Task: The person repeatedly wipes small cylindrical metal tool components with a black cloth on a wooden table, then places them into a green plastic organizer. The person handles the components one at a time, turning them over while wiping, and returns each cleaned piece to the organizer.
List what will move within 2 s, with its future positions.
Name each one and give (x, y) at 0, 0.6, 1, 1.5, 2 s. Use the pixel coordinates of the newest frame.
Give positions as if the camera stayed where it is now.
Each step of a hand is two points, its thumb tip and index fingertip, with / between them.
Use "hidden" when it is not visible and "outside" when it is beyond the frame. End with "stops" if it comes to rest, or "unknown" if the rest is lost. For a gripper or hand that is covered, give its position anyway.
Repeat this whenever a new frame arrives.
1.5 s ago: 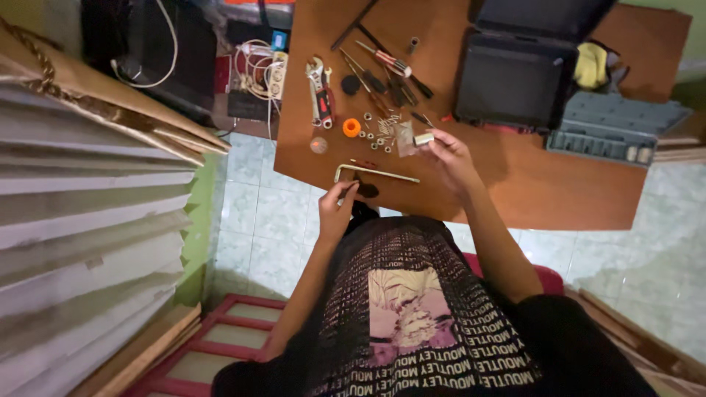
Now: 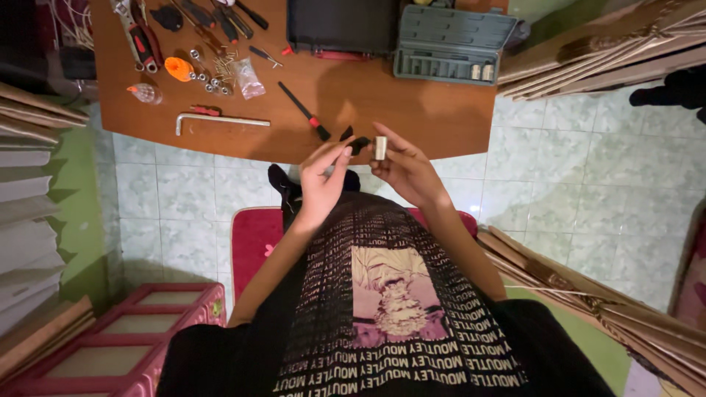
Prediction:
silver metal socket: (381, 148) (416, 152) (413, 155) (403, 148) (409, 144)
black cloth: (355, 142) (379, 150) (381, 153) (394, 150) (402, 130)
left hand: (349, 150)/(350, 140) (383, 153)/(379, 147) (381, 140)/(373, 139) (389, 144)/(394, 143) (409, 167)/(409, 136)
right hand: (390, 151)/(377, 126) (429, 153)/(409, 128) (425, 156)/(405, 133) (410, 155)/(404, 132) (409, 152)/(407, 130)

